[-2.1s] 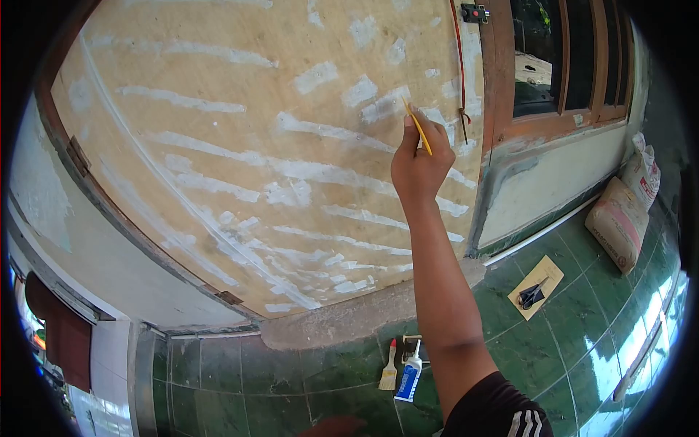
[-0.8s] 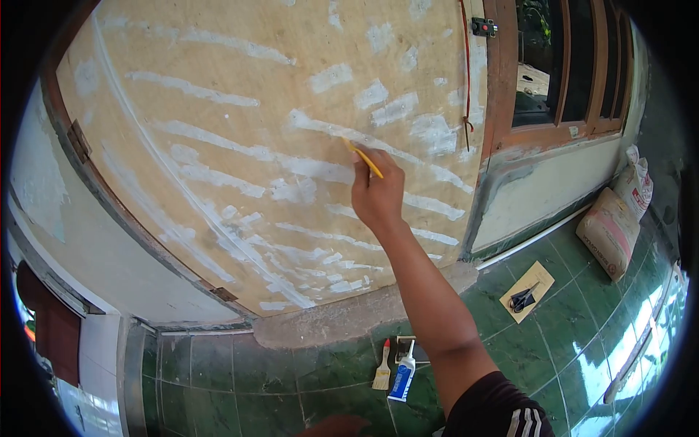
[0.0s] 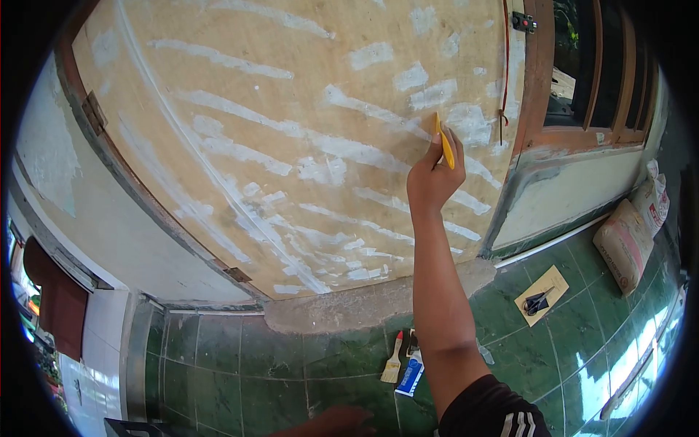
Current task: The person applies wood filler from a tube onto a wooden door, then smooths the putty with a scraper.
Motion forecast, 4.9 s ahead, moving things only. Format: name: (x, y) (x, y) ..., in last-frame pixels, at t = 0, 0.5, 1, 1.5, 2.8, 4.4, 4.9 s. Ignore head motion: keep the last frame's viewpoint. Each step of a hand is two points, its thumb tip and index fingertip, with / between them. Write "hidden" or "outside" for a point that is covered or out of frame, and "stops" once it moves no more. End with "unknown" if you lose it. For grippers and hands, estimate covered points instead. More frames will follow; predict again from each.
yellow plastic scraper: (444, 144) (403, 145) (429, 149) (278, 134) (343, 218) hidden hidden
left hand: (373, 435)/(370, 419) (375, 433)/(370, 417) (375, 435)/(368, 418) (392, 427)/(391, 414) outside/(397, 433) unknown
right hand: (433, 137)/(437, 126) (405, 146)/(411, 121) (423, 141)/(434, 121) (279, 134)/(259, 111) (346, 216)/(325, 207) unknown

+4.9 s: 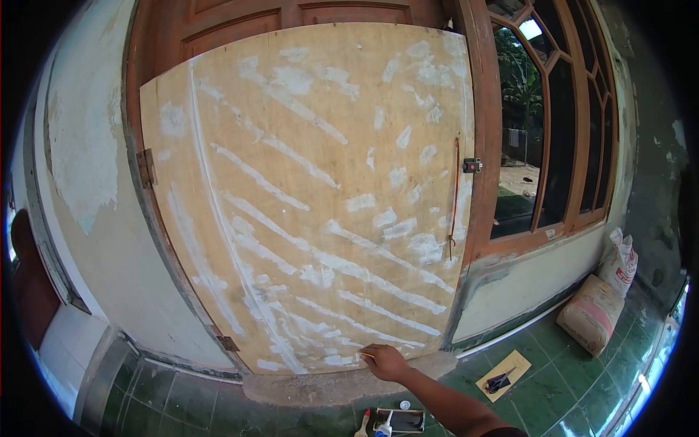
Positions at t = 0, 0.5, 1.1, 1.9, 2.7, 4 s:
yellow plastic scraper: hidden (385, 333) (480, 280) (458, 258) (485, 106) (461, 101)
blue and white wood filler tube: (383, 430) (383, 430) outside (425, 267) (470, 123) (453, 123)

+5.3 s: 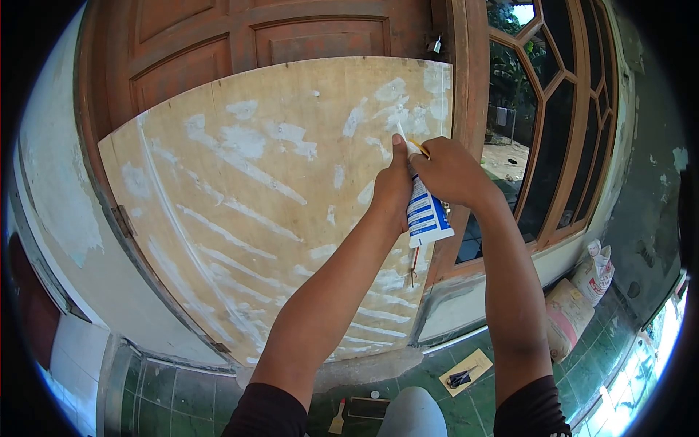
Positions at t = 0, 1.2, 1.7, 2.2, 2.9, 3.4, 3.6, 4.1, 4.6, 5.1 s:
yellow plastic scraper: (421, 149) (431, 112) (366, 129) (415, 128) (408, 137) (366, 157) (431, 135) (364, 142) (384, 116) (428, 110)
blue and white wood filler tube: (424, 202) (330, 378) (335, 373) (338, 376) stops
left hand: (397, 136)/(424, 165) (339, 363)/(330, 363) (350, 357)/(341, 359) (352, 360)/(341, 364) (356, 363)/(342, 366) (354, 362)/(341, 366) (358, 362)/(344, 365) (363, 359)/(349, 362) (356, 364)/(344, 362) (358, 363)/(346, 363)
right hand: (419, 158)/(431, 166) (421, 114)/(420, 115) (354, 130)/(355, 129) (407, 134)/(411, 119) (402, 140)/(407, 124) (371, 155)/(376, 137) (419, 133)/(420, 124) (357, 151)/(356, 140) (389, 124)/(399, 105) (419, 112)/(420, 103)

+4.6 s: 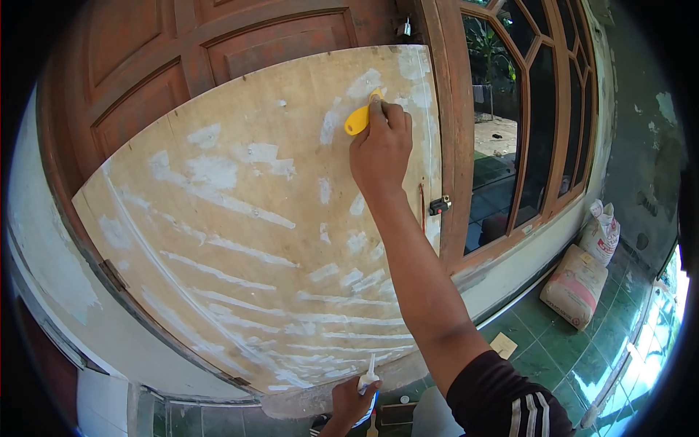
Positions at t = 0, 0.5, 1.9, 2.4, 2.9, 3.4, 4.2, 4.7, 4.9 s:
yellow plastic scraper: (363, 115) (411, 99) (371, 136) (388, 100) (428, 103) (366, 133) (407, 126) (357, 151) (356, 152)
right hand: (370, 123)/(377, 99) (401, 103)/(400, 92) (368, 148)/(374, 122) (385, 109)/(386, 91) (416, 103)/(413, 96) (360, 141)/(356, 127) (399, 136)/(402, 116) (360, 157)/(360, 132) (351, 158)/(346, 141)

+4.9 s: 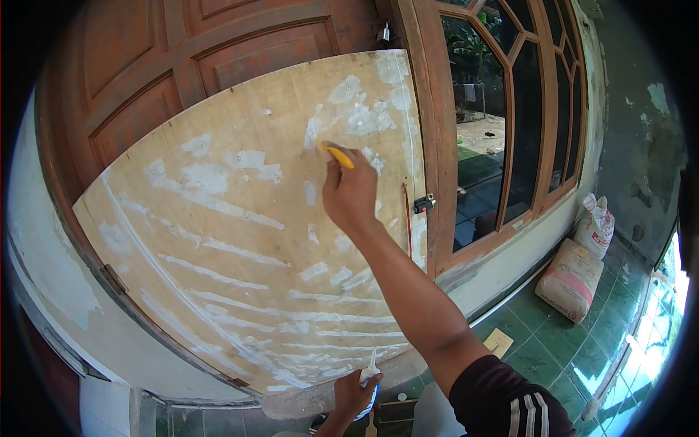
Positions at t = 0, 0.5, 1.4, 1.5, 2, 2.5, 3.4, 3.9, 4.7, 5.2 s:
yellow plastic scraper: (337, 155) (328, 151) (362, 144) (361, 150) (399, 128) (402, 107) (520, 336) (529, 363) stops
blue and white wood filler tube: (369, 391) (365, 392) (363, 389) (364, 388) (366, 385) (368, 391) (417, 242) (426, 191) (428, 185) (431, 183)
left hand: (383, 376)/(367, 381) (377, 379)/(365, 378) (373, 384)/(364, 382) (376, 383)/(366, 382) (378, 381)/(367, 377) (383, 377)/(364, 383) (415, 203)/(423, 211) (408, 146)/(424, 169) (409, 144)/(422, 165) (406, 138)/(424, 157)
right hand: (333, 161)/(328, 145) (330, 151)/(329, 136) (372, 147)/(377, 124) (368, 154)/(372, 130) (406, 133)/(387, 117) (410, 110)/(390, 93) (513, 335)/(512, 329) (523, 364)/(522, 358) stops

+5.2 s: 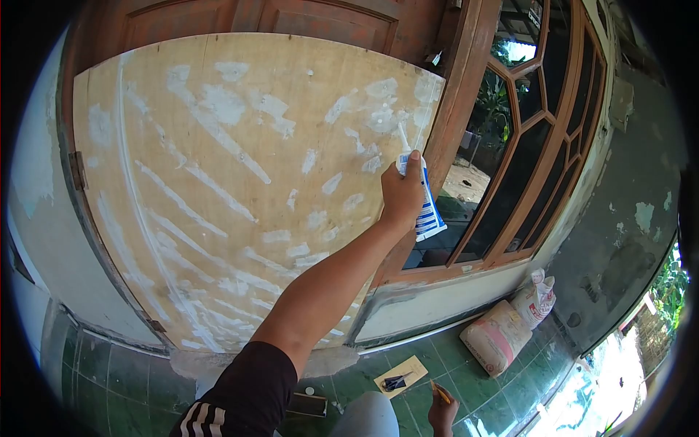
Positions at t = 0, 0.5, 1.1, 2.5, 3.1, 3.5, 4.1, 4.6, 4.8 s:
yellow plastic scraper: (441, 393) (435, 392) (437, 239) (414, 139) (397, 156) (421, 142) (411, 167) (388, 191) (424, 144)
blue and white wood filler tube: (421, 197) (431, 187) (343, 341) (273, 362) (270, 366) stops
left hand: (416, 151)/(423, 173) (405, 136)/(430, 156) (361, 321)/(355, 321) (271, 335)/(273, 344) (264, 339)/(266, 346) stops
right hand: (436, 392)/(437, 387) (430, 389)/(430, 385) (434, 232)/(431, 218) (416, 141)/(410, 117) (403, 159)/(402, 131) (420, 142)/(414, 120) (407, 163)/(400, 147) (391, 186)/(386, 168) (418, 133)/(415, 121)

